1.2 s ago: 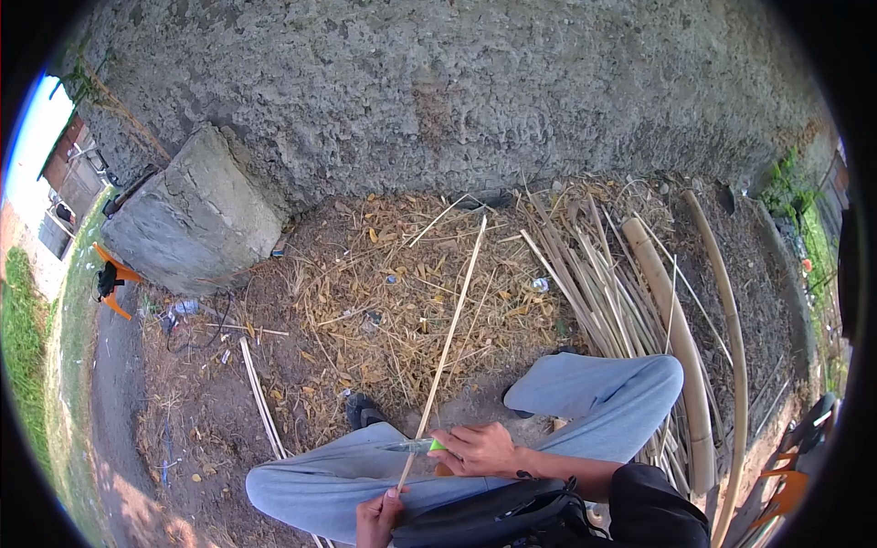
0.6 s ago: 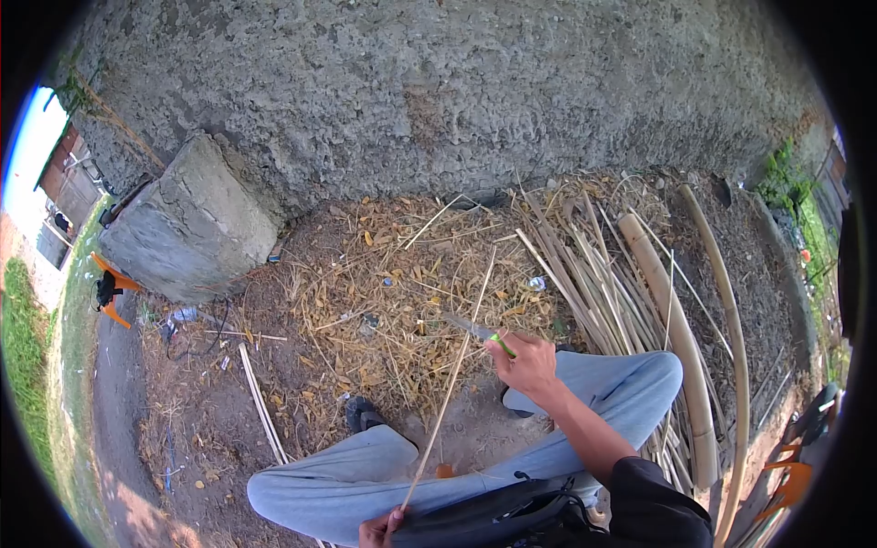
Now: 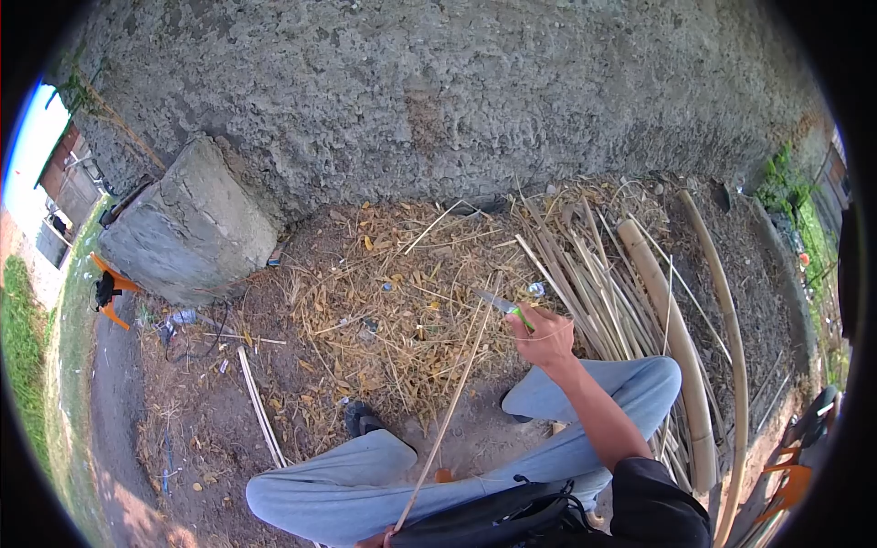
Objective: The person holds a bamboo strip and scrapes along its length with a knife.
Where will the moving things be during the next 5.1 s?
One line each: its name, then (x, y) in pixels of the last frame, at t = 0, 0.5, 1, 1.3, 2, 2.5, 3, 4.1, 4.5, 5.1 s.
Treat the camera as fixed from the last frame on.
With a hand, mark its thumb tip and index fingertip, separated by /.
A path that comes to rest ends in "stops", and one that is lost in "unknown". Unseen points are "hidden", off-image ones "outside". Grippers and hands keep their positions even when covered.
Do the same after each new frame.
thin bamboo strip: (452, 404) (434, 404) (435, 370) (443, 371) (436, 377) (437, 376) (459, 396) (430, 379) (436, 358) (437, 354)
knife with green handle: (513, 310) (523, 336) (464, 401) (431, 440) (447, 419) (448, 416) (497, 339) (524, 322) (489, 372) (430, 437)
left hand: (389, 538)/(394, 534) (378, 533)/outside (400, 502)/(411, 517) (400, 503)/(410, 518) (405, 505)/(416, 520) (403, 505)/(408, 526) (404, 524)/(411, 525) (389, 516)/(393, 515) (396, 489)/(406, 503) (404, 483)/(420, 485)
right hand: (513, 316)/(522, 304) (529, 325)/(519, 343) (472, 408)/(476, 399) (439, 453)/(443, 438) (446, 438)/(453, 422) (451, 426)/(460, 412) (497, 351)/(504, 350) (533, 317)/(520, 334) (487, 383)/(493, 385) (436, 449)/(443, 434)

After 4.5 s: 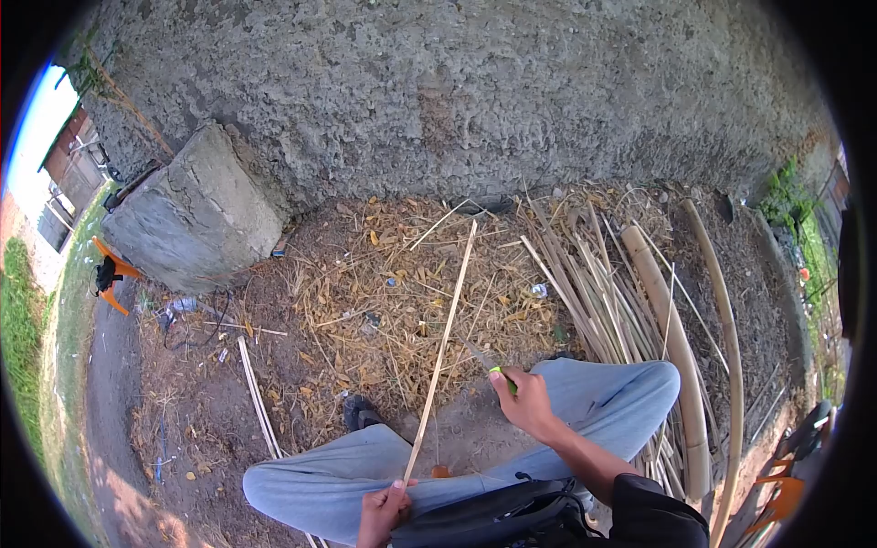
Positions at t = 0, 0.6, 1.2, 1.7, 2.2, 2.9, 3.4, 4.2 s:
thin bamboo strip: (441, 353) (443, 349) (465, 371) (471, 400) (452, 362) (451, 366) (455, 388) (472, 397)
knife with green handle: (493, 369) (433, 432) (497, 353) (542, 306) (451, 422) (450, 425) (477, 379) (560, 296)
left hand: (396, 483)/(406, 498) (405, 477)/(420, 480) (408, 492)/(408, 517) (405, 511)/(408, 516) (398, 495)/(406, 516) (400, 493)/(397, 520) (403, 498)/(401, 523) (392, 510)/(412, 509)
right hand: (492, 379)/(497, 382) (439, 443)/(446, 429) (493, 363)/(502, 359) (540, 307)/(546, 310) (457, 432)/(462, 420) (452, 435)/(461, 422) (467, 400)/(478, 394) (555, 300)/(561, 312)

